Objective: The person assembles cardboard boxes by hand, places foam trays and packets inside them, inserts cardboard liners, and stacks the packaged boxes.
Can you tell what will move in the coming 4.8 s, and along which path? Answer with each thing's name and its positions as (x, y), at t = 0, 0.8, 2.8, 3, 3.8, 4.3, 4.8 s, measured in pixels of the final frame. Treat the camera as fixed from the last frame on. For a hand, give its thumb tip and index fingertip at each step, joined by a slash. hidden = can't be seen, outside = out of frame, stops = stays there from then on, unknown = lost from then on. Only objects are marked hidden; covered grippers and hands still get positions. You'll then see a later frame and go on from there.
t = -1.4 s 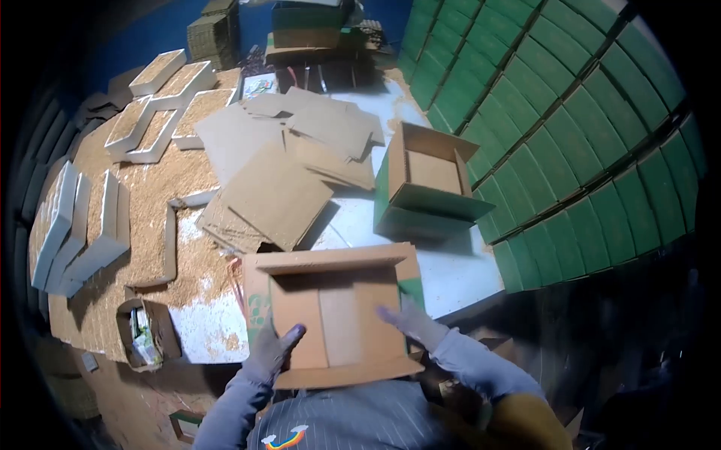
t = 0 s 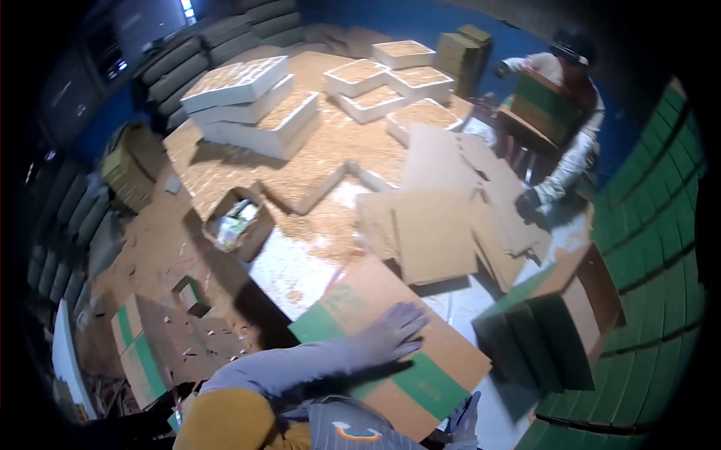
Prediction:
green and brown cardboard box: (391, 346) (354, 286) hidden (362, 246) (351, 293) (349, 304) (339, 299)
foam tray with visible dividers: (248, 81) (248, 81) (248, 81) (248, 81) (248, 77) (258, 99) (333, 279)
left hand: (417, 345)/(426, 315) (281, 221)/(281, 179) unknown
right hand: (481, 395)/(465, 390) (457, 356)/(474, 340) unknown

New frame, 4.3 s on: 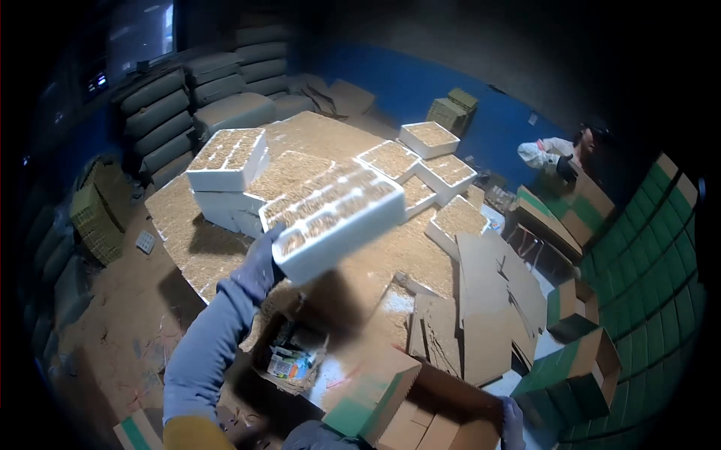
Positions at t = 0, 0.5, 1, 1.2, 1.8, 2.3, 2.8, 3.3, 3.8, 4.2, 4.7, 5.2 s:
green and brown cardboard box: (434, 414) (439, 417) (446, 421) (437, 429) (437, 429) (437, 429) (437, 429) (433, 423) (457, 437) hidden (607, 369) (606, 366)
green and brown cardboard box: (363, 396) (363, 396) (363, 396) (363, 396) (363, 396) (363, 396) (363, 396) (363, 396) (363, 396) (363, 396) (363, 396) (435, 423)
foam tray with visible dividers: (335, 216) (455, 412) (431, 430) (431, 430) (431, 430) (431, 430) hidden hidden hidden hidden hidden hidden
cardboard liner sheet: (487, 343) (487, 343) (487, 343) (493, 346) (529, 352) (473, 385) (423, 428) (391, 415) (391, 415) (391, 415) (391, 415) hidden
small printed packet: hidden hidden hidden hidden (287, 351) (423, 419) hidden hidden hidden hidden hidden hidden
left hand: (284, 223)/(302, 225) (431, 413)/(419, 383) (428, 418)/(429, 395) (334, 376)/(328, 365) (287, 356)/(285, 348) (408, 419)/(411, 412) (415, 436)/(418, 424) (364, 404)/(365, 396) (411, 420)/(406, 412) (584, 366)/(572, 362) (566, 358)/(564, 347) (461, 442)/(469, 417)
right hand: (500, 404)/(495, 403) (502, 391)/(492, 388) (499, 355)/(514, 343) (511, 358)/(515, 355) (551, 383)/(551, 377) (508, 439)/(507, 424) outside (465, 432)/(462, 422) (476, 448)/(483, 436) unknown

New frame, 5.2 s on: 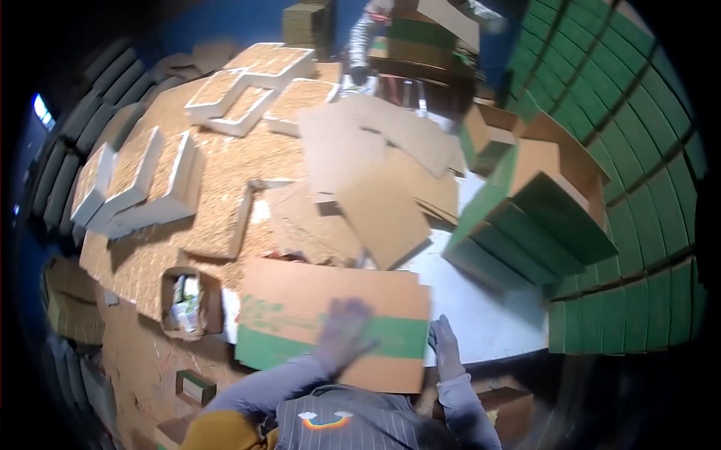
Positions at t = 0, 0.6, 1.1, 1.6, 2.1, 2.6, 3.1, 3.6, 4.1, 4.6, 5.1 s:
green and brown cardboard box: (335, 324) (267, 364) (293, 363) (302, 342) (300, 322) (337, 317) (339, 314) (346, 311) (335, 324) stops
foam tray filled with husks: (214, 225) (214, 225) (214, 225) (214, 225) (214, 225) (214, 225) (211, 223) (163, 225) (380, 252) (335, 334) (309, 334)
cardboard liner sheet: (383, 219) (383, 219) (383, 219) (383, 219) (383, 219) (383, 219) (383, 219) (383, 219) (383, 219) (383, 219) (395, 195)
left hand: (376, 341)/(369, 307) (237, 333)/(241, 322) (289, 354)/(318, 324) (271, 274)/(282, 248) (251, 306)/(256, 288) (203, 244)/(198, 258) (207, 232)/(190, 251) (135, 235)/(144, 230) (281, 265)/(285, 237) (288, 333)/(272, 300) (188, 308)/(181, 300)
right hand: (438, 324)/(443, 315) (407, 316)/(409, 286) (328, 368)/(330, 358) (405, 402)/(375, 348) (409, 283)/(399, 243) (416, 271)/(411, 271) (418, 275)/(415, 269) (417, 274)/(413, 270) (416, 249)/(407, 249) (417, 237)/(418, 236) (437, 216)/(439, 216)

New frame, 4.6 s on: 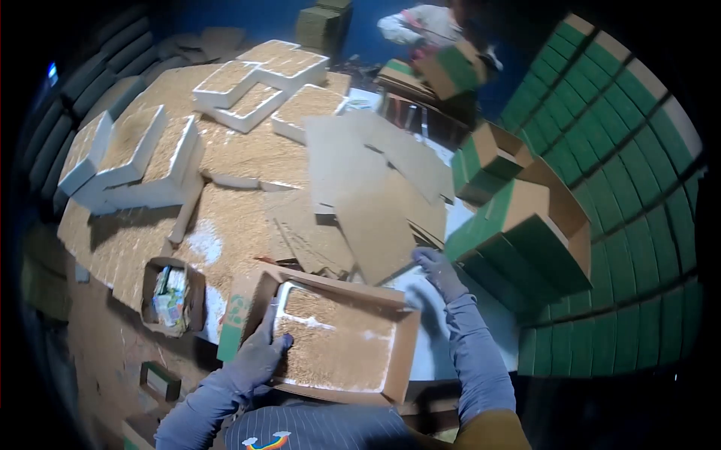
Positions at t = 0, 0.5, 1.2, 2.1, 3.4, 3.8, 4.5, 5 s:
green and brown cardboard box: (329, 335) (329, 335) (329, 335) (329, 335) (587, 232) (576, 206) stops
green and brown cardboard box: (237, 321) (237, 321) (237, 321) (237, 321) (237, 321) (237, 321) (336, 326) (330, 348)
foam tray filled with husks: (335, 343) (308, 342) (308, 342) hidden hidden hidden hidden hidden
cardboard liner sheet: (377, 231) (392, 215) (445, 243) (333, 340) (333, 340) hidden hidden hidden
left hand: (288, 339)/(271, 305) (176, 303)/(169, 293) (166, 293)/(160, 289) (235, 293)/(239, 268) (501, 219)/(500, 216) (434, 251)/(440, 225) (261, 317)/(259, 289) (282, 339)/(300, 289)
right hand: (412, 258)/(412, 257) (431, 240)/(432, 240) (475, 316)/(478, 298) (429, 340)/(431, 323) (615, 285)/(606, 273) (532, 323)/(525, 317) (444, 323)/(460, 298) (375, 377)/(389, 372)

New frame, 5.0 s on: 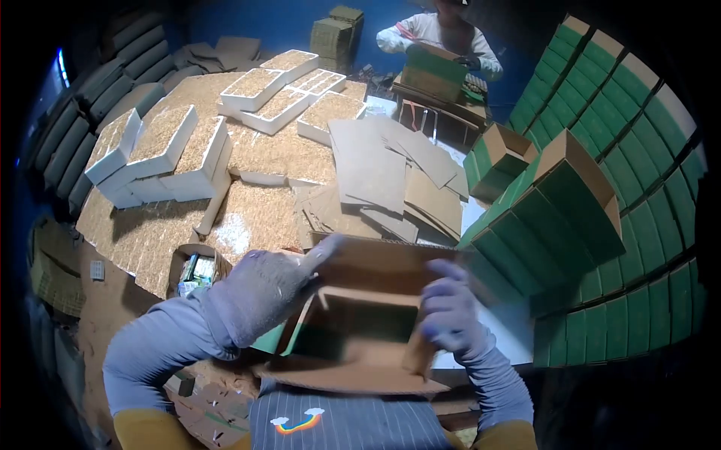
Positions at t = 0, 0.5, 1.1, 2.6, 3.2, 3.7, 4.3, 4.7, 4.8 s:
green and brown cardboard box: (360, 315) (348, 297) (362, 296) (348, 309) stops
foam tray filled with husks: (161, 139) (161, 139) (161, 139) (378, 279) (350, 322) (353, 320) (353, 320) hidden hidden
cardboard liner sheet: (370, 166) (370, 166) (370, 166) (370, 166) (370, 166) (375, 172) (426, 240) (349, 326) (350, 313)
small printed packet: hidden hidden hidden hidden hidden (189, 282) (294, 285) hidden hidden
left hand: (321, 295)/(341, 246) (332, 249)/(336, 212) (295, 277)/(294, 263) (308, 258)/(310, 245) (313, 298)/(298, 267) (195, 292)/(193, 282) (264, 294)/(268, 275) (323, 323)/(328, 310) (319, 317)/(328, 301)
right hand: (406, 330)/(418, 330) (414, 344)/(413, 306) (429, 263)/(426, 255) (423, 274)/(416, 275) (359, 197)/(381, 174) (415, 209)/(410, 191) (467, 288)/(469, 269) (381, 329)/(385, 315) (387, 327)/(385, 307)

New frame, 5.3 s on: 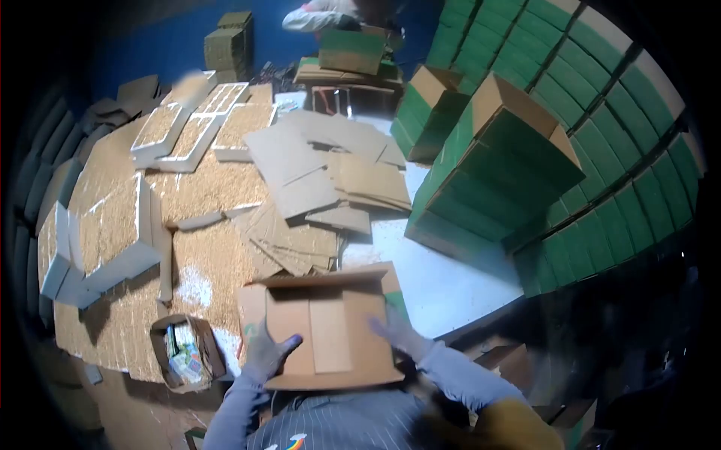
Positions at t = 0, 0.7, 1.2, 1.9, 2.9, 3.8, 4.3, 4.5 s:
green and brown cardboard box: (330, 328) (651, 201) (540, 108) stops
green and brown cardboard box: (254, 309) (254, 309) (254, 309) (342, 315) (326, 347) (335, 310) (348, 314) (348, 313)
pile of brown cardboard sheets: (284, 242) (284, 242) (284, 242) (284, 242) (284, 242) (284, 242) (289, 241) (347, 230)
left hand: (297, 339)/(277, 320) (487, 131)/(480, 133) (451, 136)/(444, 126) (281, 305)/(259, 275) (268, 360)/(252, 318) (292, 350)/(297, 324) (238, 232)/(227, 235) (279, 213)/(279, 217)
right hand: (361, 326)/(372, 310) (651, 254)/(645, 242) (570, 168)/(557, 164) (436, 273)/(433, 259) (392, 342)/(399, 331) (393, 274)/(385, 251) (404, 267)/(399, 265) (408, 273)/(403, 268)

